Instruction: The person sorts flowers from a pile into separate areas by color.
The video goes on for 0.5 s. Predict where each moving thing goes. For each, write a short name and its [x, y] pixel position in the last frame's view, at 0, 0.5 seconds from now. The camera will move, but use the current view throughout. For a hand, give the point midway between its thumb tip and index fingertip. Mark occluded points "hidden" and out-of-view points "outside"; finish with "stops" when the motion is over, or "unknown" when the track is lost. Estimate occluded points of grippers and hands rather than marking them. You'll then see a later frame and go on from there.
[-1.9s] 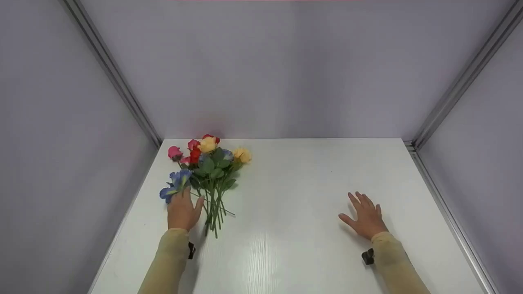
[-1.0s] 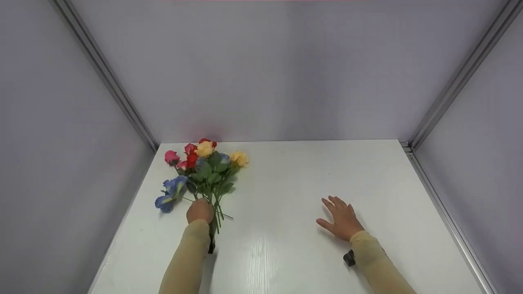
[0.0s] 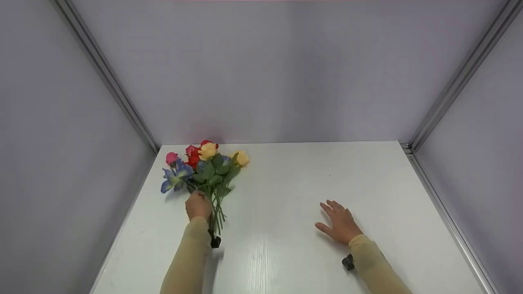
blue flower: [180, 180] [174, 171]
left hand: [203, 196] [189, 191]

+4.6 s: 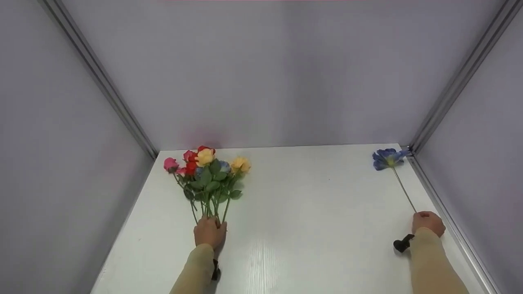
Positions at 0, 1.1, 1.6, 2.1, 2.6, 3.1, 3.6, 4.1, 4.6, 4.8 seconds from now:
yellow rose: [234, 180] [231, 181] [235, 181] [252, 183] [278, 185] [295, 186] [306, 181] [324, 178] [347, 170] [353, 168]
left hand: [221, 225] [218, 224] [226, 214] [244, 211] [272, 215] [290, 220] [270, 224] [214, 219] [199, 221] [201, 222]
right hand: [418, 216] [417, 214] [387, 201] [345, 200] [304, 211] [287, 216] [311, 212] [347, 206] [358, 202] [360, 203]

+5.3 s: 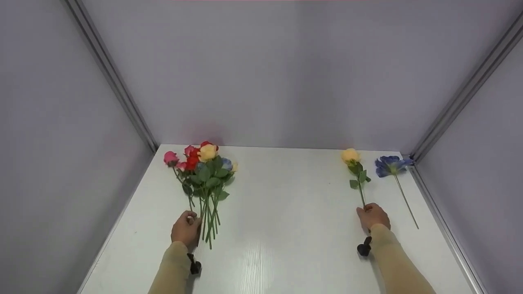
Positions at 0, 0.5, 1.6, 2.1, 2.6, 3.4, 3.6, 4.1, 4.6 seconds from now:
pink rose with leaves: [185, 175] [185, 176] [185, 177] [184, 178] [178, 173] [234, 162] [256, 165] [282, 174] [292, 188]
left hand: [197, 218] [192, 217] [191, 218] [190, 218] [191, 210] [243, 205] [261, 208] [282, 214] [289, 221]
right hand: [361, 209] [363, 208] [362, 208] [362, 208] [370, 197] [312, 206] [299, 208] [288, 208] [293, 214]

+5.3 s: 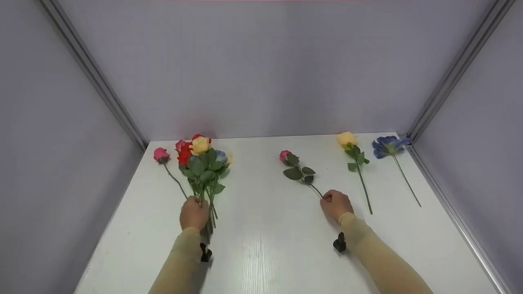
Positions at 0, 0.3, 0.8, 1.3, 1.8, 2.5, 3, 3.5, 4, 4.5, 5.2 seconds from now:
pink rose with leaves: [298, 171] [307, 168] [311, 163] stops
left hand: [202, 202] [183, 204] [185, 201] [186, 199] [182, 200] [185, 207] [186, 208] [187, 208] [188, 208] [188, 207] [185, 202]

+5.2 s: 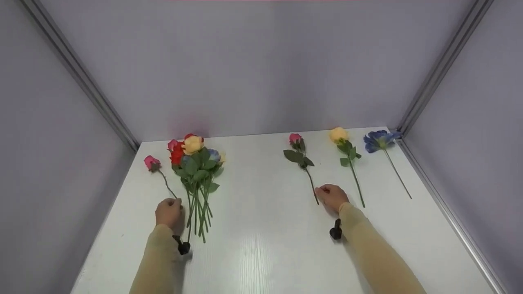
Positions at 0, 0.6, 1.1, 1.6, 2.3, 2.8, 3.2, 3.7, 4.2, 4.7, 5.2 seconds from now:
pink rose with bare stem: [160, 171] [164, 174] [182, 178] [233, 161] [289, 156] [305, 151] [299, 157] stops
left hand: [178, 202] [182, 187] [210, 182] [269, 199] [279, 214] [228, 208] [198, 209] [190, 212] stops
right hand: [316, 192] [318, 186] [305, 184] [276, 192] [289, 191] [313, 185] [311, 194] stops

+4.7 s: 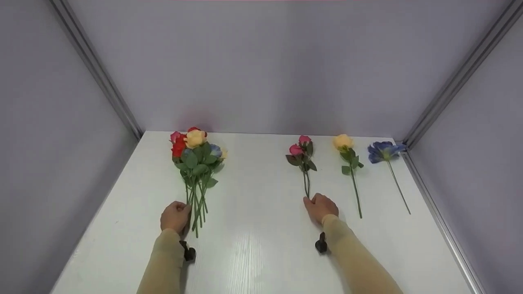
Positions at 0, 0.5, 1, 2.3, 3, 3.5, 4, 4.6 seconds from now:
pale yellow rose: [195, 150] [191, 151] [194, 151] [200, 152] [237, 161] [267, 156] [306, 144] [346, 152]
left hand: [187, 206] [186, 207] [185, 208] [193, 195] [250, 189] [280, 207] [211, 200] [171, 205]
right hand: [308, 202] [308, 203] [308, 203] [312, 197] [276, 196] [272, 196] [325, 183] [362, 190]

